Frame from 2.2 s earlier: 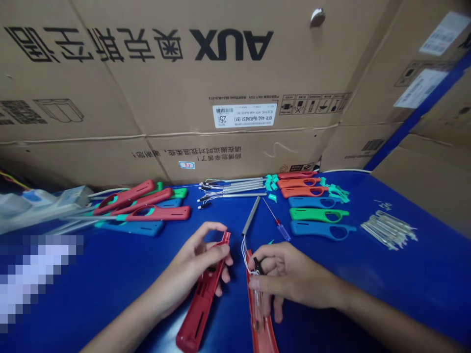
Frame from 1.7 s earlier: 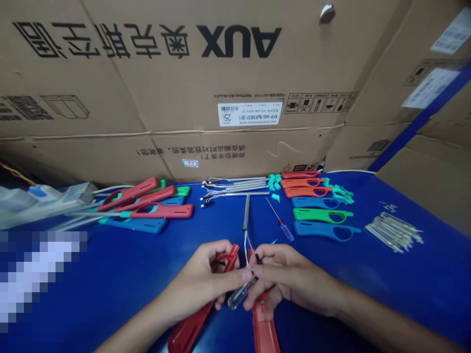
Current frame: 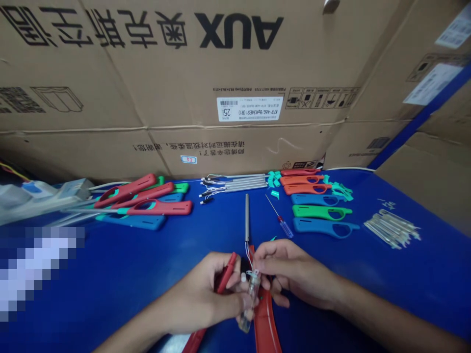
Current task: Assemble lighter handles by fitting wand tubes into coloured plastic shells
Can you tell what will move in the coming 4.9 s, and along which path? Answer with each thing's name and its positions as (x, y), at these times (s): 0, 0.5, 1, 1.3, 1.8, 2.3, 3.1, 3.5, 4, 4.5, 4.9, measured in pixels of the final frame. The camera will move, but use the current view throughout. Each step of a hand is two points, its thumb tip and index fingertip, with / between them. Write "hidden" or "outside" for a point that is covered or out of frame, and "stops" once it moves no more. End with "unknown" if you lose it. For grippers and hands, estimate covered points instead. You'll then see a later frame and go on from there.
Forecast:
red plastic shell half: (213, 304) (218, 305) (220, 307) (213, 304) (217, 294) (218, 276) (215, 273) (213, 274) (190, 281) (221, 286) (223, 276)
metal wand tube with wires: (247, 218) (245, 216) (247, 214) (245, 213) (247, 212) (247, 212) (247, 212) (247, 212) (247, 212) (230, 219) (232, 190)
clear lighter fuel tank: (249, 300) (254, 295) (253, 300) (247, 302) (249, 272) (395, 232) (384, 224) hidden hidden hidden hidden
left hand: (264, 307)/(239, 292) (272, 311)/(248, 293) (269, 314)/(238, 293) (257, 306)/(227, 286) (263, 282)/(228, 269) (253, 253)/(227, 264) (251, 255)/(224, 264) (248, 252)/(222, 260) (228, 244)/(209, 254) (211, 286)/(214, 292) (214, 277)/(218, 282)
right hand: (253, 265)/(256, 273) (249, 258)/(257, 268) (255, 257)/(258, 261) (254, 262)/(263, 271) (247, 278)/(247, 268) (384, 234)/(377, 232) (372, 233)/(376, 210) (385, 228)/(385, 213) (338, 220)/(322, 214) (241, 213)/(235, 214) (236, 193)/(237, 194)

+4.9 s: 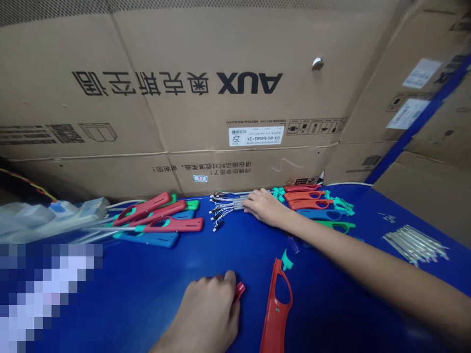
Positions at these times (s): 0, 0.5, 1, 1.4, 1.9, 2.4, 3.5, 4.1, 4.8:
red plastic shell half: (238, 292) (225, 304) (270, 267) (271, 264) (254, 262) (249, 266) (243, 251) (239, 249) (234, 228)
orange plastic shell half: (276, 312) (276, 312) (276, 312) (242, 285) (256, 273) (255, 275) (247, 259) (242, 258) (242, 261)
metal wand tube with wires: (241, 206) (257, 211) stops
orange plastic shell half: (309, 204) (309, 204) (309, 204) (309, 204) (309, 204) (305, 203) (280, 290) (258, 293) (254, 265)
red plastic shell half: hidden hidden hidden hidden hidden hidden (281, 300) (256, 306) (253, 298)
left hand: (230, 294)/(234, 300) (237, 254)/(230, 247) (263, 285)/(257, 275) (244, 294)/(252, 273) (245, 275)/(242, 260) (242, 284)/(240, 272) (234, 260)/(236, 248) (230, 254)/(231, 240) (213, 238)/(218, 237)
right hand: (245, 209)/(245, 210) (245, 254)/(236, 223) (278, 248)/(277, 222) (288, 236)/(295, 232) (286, 253)/(283, 253) (305, 222)/(295, 219) (291, 299)/(278, 285) (260, 311)/(252, 290) (256, 278)/(249, 262)

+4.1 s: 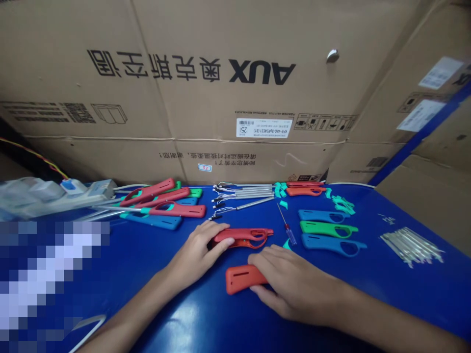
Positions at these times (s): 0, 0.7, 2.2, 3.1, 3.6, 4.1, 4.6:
red plastic shell half: (239, 235) (235, 215) (252, 280) (251, 276) stops
orange plastic shell half: (254, 277) (253, 251) (240, 241) stops
left hand: (230, 239)/(232, 227) (215, 223)/(219, 223) (244, 302)/(249, 273) (236, 295)/(240, 278) (233, 290)/(238, 276) (233, 287)/(239, 271) (231, 288)/(237, 278)
right hand: (255, 291)/(249, 273) (254, 261)/(248, 248) (277, 297)/(263, 275) (280, 296)/(270, 281) (276, 297)/(263, 275) (278, 292)/(267, 274) (276, 306)/(268, 281)

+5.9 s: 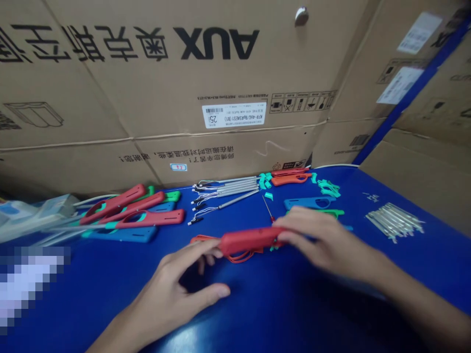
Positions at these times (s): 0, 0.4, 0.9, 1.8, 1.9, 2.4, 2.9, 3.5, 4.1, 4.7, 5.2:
red plastic shell half: (254, 238) (292, 187) stops
orange plastic shell half: (224, 253) (224, 253) (227, 277) (233, 276) (234, 276) (230, 280) (235, 279) (236, 278) (242, 271) (244, 273) (252, 277)
orange plastic shell half: (210, 241) (224, 247) (228, 265) (233, 270) (233, 270) (230, 274) (234, 273) (236, 272) (241, 265) (241, 268) (245, 272)
red plastic shell half: (254, 245) (292, 190) stops
left hand: (221, 275)/(224, 242) (212, 259)/(215, 241) (221, 275)/(226, 262) (224, 290)/(231, 270) (225, 289)/(231, 270) (217, 293)/(224, 276) (218, 295)/(226, 280) (220, 287)/(224, 275) (232, 286)/(239, 268) (247, 280)/(251, 282) (252, 285)/(256, 275)
right hand: (284, 230)/(274, 231) (301, 182)/(301, 187) (254, 290)/(244, 254) (258, 295)/(248, 264) (259, 292)/(248, 263) (256, 294)/(243, 270) (262, 288)/(250, 271) (263, 287)/(248, 262) (265, 275)/(254, 258) (261, 263)/(260, 226) (257, 250)/(258, 252)

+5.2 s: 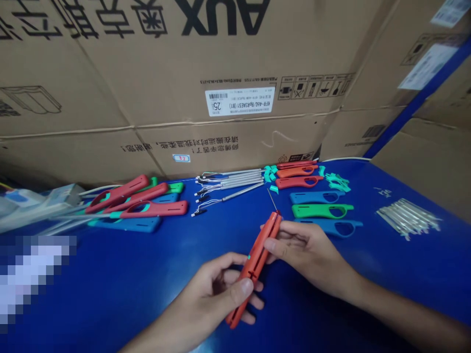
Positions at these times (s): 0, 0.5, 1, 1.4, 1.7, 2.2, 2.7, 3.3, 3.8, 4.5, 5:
orange plastic shell half: (256, 272) (257, 275) (257, 276) (258, 272) (252, 264) (305, 186) (304, 185) (295, 192) stops
orange plastic shell half: (249, 267) (251, 270) (251, 273) (254, 266) (251, 257) (306, 181) (305, 182) (296, 188) stops
left hand: (257, 280)/(259, 269) (260, 285)/(266, 274) (266, 289)/(270, 284) (256, 297)/(255, 287) (244, 282)/(241, 281) (233, 256)/(235, 246) (236, 271)/(240, 269) (237, 271)/(243, 277) (238, 272)/(245, 277) (240, 273)/(245, 282) (241, 273)/(247, 283)
right hand: (262, 244)/(263, 246) (264, 244)/(258, 245) (261, 247)/(258, 243) (266, 277)/(264, 247) (269, 266)/(273, 254) (316, 179)/(310, 183) (314, 181)/(315, 187) (301, 202)/(294, 195) (292, 219)/(287, 191) (280, 188)/(281, 170) (288, 180)/(287, 166)

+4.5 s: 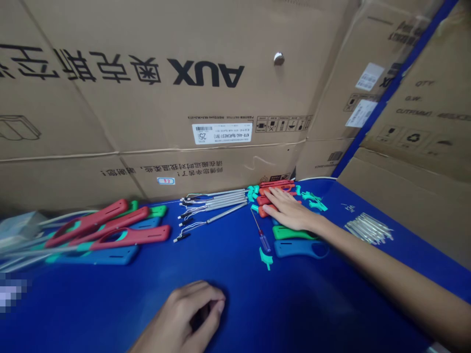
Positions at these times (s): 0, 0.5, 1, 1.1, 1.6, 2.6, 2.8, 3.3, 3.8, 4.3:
left hand: (223, 302)/(229, 311) (225, 302)/(231, 313) (223, 302)/(230, 315) (223, 303)/(230, 316) (225, 303)/(232, 318) (223, 307)/(230, 319) (224, 307)/(230, 321) (224, 305)/(231, 319) (224, 304)/(231, 320) (155, 242)/(154, 230)
right hand: (263, 208)/(263, 191) (269, 201)/(269, 187) (265, 196)/(264, 189) (264, 197)/(264, 189) (264, 198)/(264, 191) (278, 255)/(273, 214) (278, 260)/(273, 217) (270, 238)/(270, 211) (269, 228)/(269, 208) (265, 236)/(264, 211)

